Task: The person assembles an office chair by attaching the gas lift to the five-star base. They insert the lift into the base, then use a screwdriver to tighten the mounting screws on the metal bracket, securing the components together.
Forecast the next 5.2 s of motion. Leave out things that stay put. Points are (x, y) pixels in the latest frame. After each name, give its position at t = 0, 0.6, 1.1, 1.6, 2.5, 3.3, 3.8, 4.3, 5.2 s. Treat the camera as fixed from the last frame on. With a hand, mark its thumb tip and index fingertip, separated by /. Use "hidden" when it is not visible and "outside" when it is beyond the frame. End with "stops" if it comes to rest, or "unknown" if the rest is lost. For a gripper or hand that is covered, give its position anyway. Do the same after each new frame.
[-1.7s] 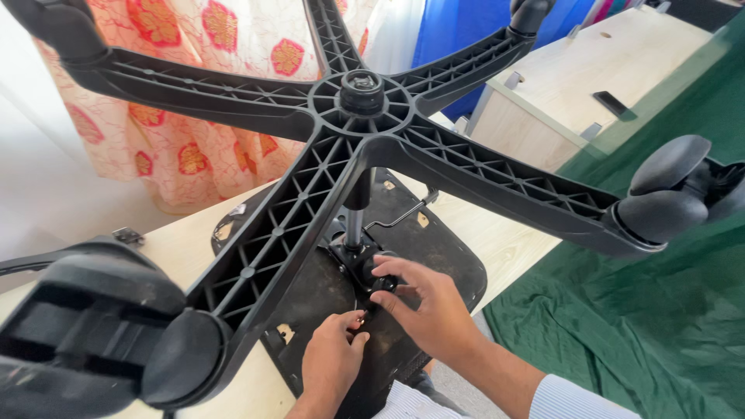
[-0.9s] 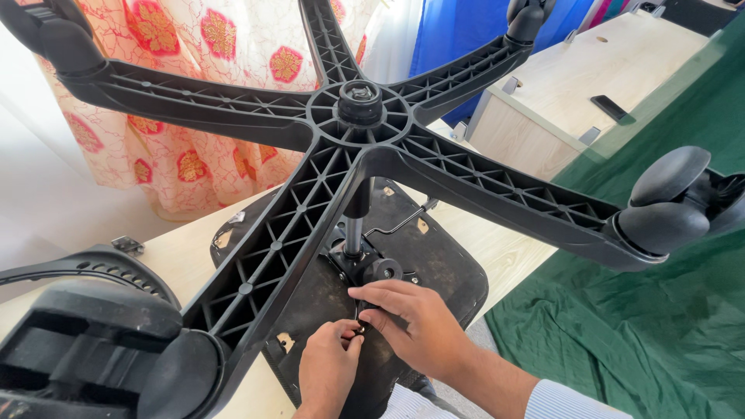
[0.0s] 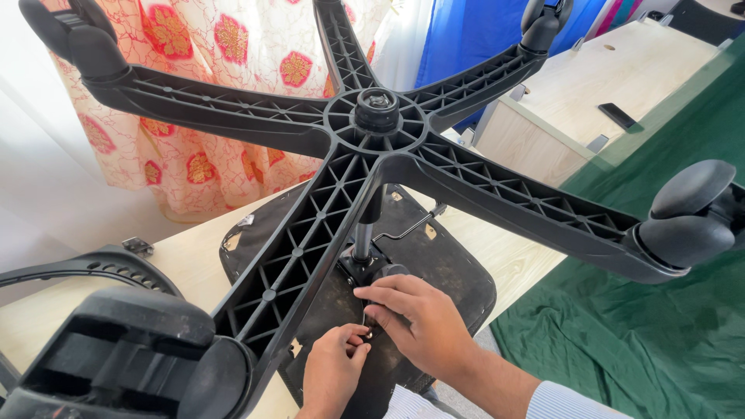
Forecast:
right hand: (368, 311)/(359, 290) (372, 314)/(364, 279) (386, 301)/(371, 275) (374, 316)/(360, 294) (376, 327)/(360, 294) (377, 316)/(366, 295) (378, 318)/(372, 284) (378, 315)/(370, 286) (377, 318)/(373, 294)

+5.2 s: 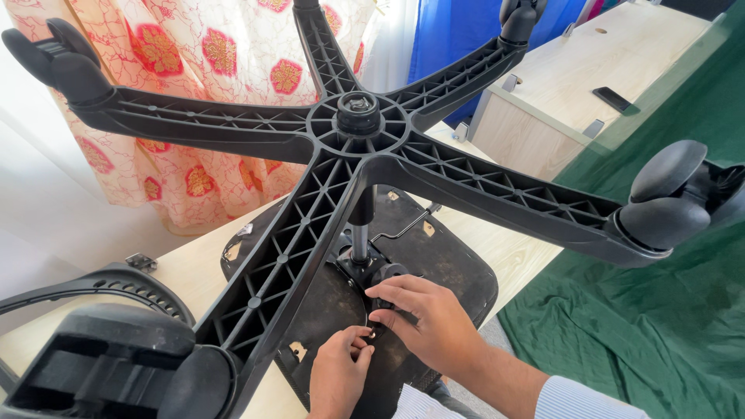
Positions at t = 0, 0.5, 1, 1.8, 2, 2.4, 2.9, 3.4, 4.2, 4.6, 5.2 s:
black-handled screwdriver: (380, 305) (380, 305) (376, 299) (382, 294) (385, 286) (378, 295) (370, 307) (362, 319) (367, 320) (368, 309) (373, 302)
left hand: (370, 348)/(368, 333) (369, 350)/(367, 334) (395, 319)/(352, 249) (395, 307)/(369, 252) (395, 301)/(369, 253) (402, 306)/(403, 295) (402, 313)/(402, 302) (380, 313)/(375, 293) (380, 321)/(374, 297) (379, 316)/(371, 283) (376, 315)/(372, 286)
right hand: (376, 317)/(370, 293) (378, 319)/(370, 290) (375, 307)/(371, 274) (374, 305)/(368, 277) (373, 300)/(377, 245) (360, 303)/(345, 285) (357, 312)/(343, 310) (355, 308)/(338, 280) (356, 313)/(348, 295) (357, 308)/(345, 278) (355, 302)/(343, 265)

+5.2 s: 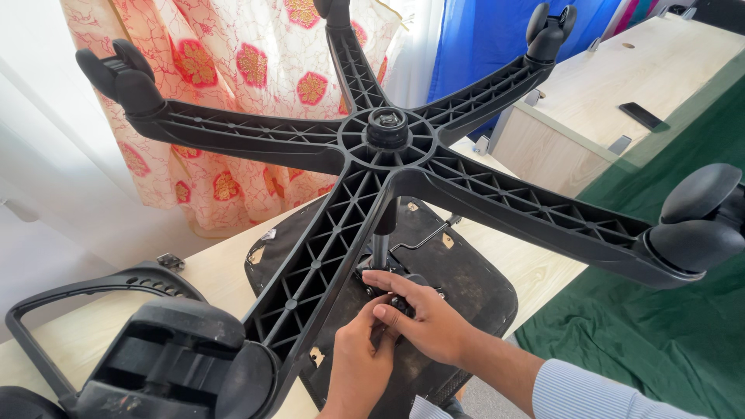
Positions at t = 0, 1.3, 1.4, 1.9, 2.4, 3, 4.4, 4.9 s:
left hand: (395, 323)/(391, 294) (393, 313)/(382, 285) (393, 314)/(378, 284) (388, 323)/(380, 293) (396, 323)/(380, 295) (397, 329)/(363, 285) (421, 331)/(400, 316) (421, 329)/(400, 317)
right hand: (375, 309)/(365, 272) (379, 304)/(368, 269) (381, 310)/(368, 272) (376, 337)/(398, 240) (371, 327)/(382, 299) (380, 327)/(374, 296) (422, 276)/(462, 291) (430, 281)/(423, 292)

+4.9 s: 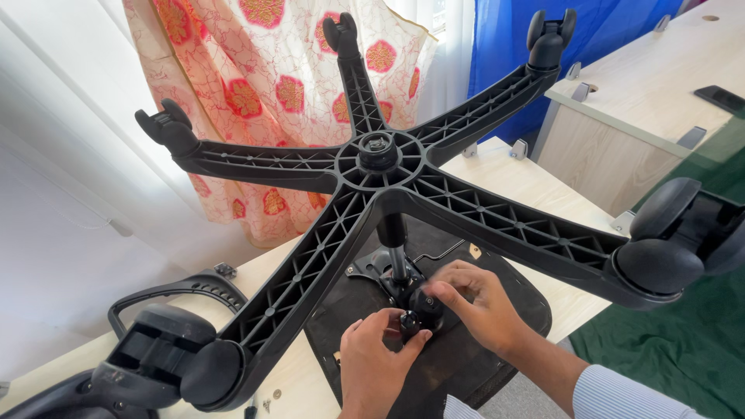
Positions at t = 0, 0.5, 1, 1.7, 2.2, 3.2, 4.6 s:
left hand: (427, 335)/(409, 322) (430, 333)/(410, 319) (422, 333)/(407, 314) (413, 330)/(404, 306) (409, 331)/(400, 310) (408, 335)/(401, 307) (414, 339)/(391, 280)
right hand: (436, 288)/(432, 298) (443, 282)/(444, 322) (398, 328)/(387, 285) (391, 330)/(375, 292) (387, 339)/(393, 303) (399, 329)/(398, 299) (392, 336)/(384, 303)

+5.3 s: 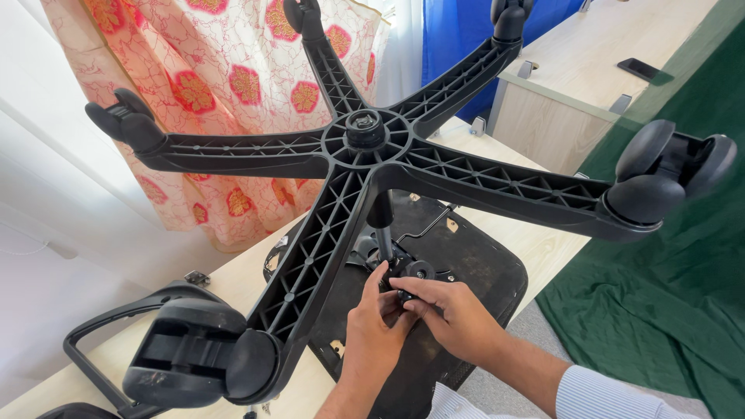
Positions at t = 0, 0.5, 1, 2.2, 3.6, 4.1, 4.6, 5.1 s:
black-handled screwdriver: (406, 297) (407, 292) (425, 284) (413, 293) (411, 286) (406, 304) (403, 294) (396, 292)
left hand: (413, 312)/(385, 264) (405, 313)/(394, 264) (352, 310)/(352, 275) (413, 326)/(405, 296) (421, 340)/(397, 292) (407, 318)/(409, 299) (407, 311)/(398, 295) (403, 312)/(402, 289)
right hand: (408, 307)/(394, 281) (401, 303)/(407, 275) (421, 293)/(423, 267) (412, 302)/(409, 278) (401, 295)/(413, 272) (400, 307)/(385, 290) (395, 308)/(400, 281) (392, 299)/(393, 282)

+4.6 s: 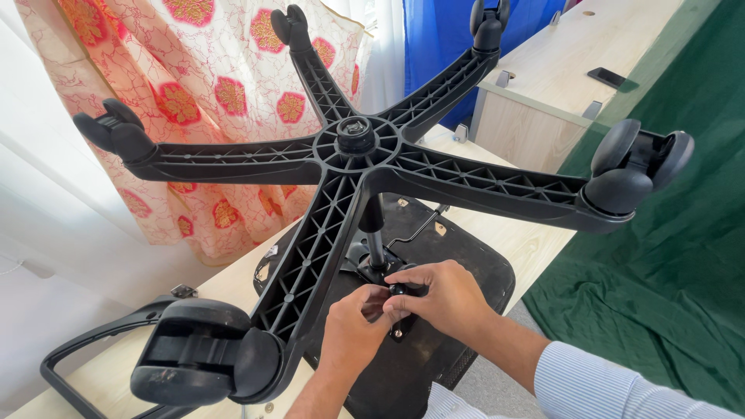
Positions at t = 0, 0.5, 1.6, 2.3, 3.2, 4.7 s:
black-handled screwdriver: (397, 294) (390, 293) (393, 304) (397, 298) (418, 281) (418, 284)
left hand: (401, 311)/(392, 296) (397, 312)/(395, 289) (401, 312)/(403, 300) (395, 318)/(396, 298) (388, 344)/(380, 338) (396, 343)/(381, 323)
right hand: (390, 308)/(393, 281) (387, 299)/(386, 282) (390, 307)/(380, 288) (398, 310)/(391, 286) (415, 286)/(411, 265) (415, 293)/(409, 269)

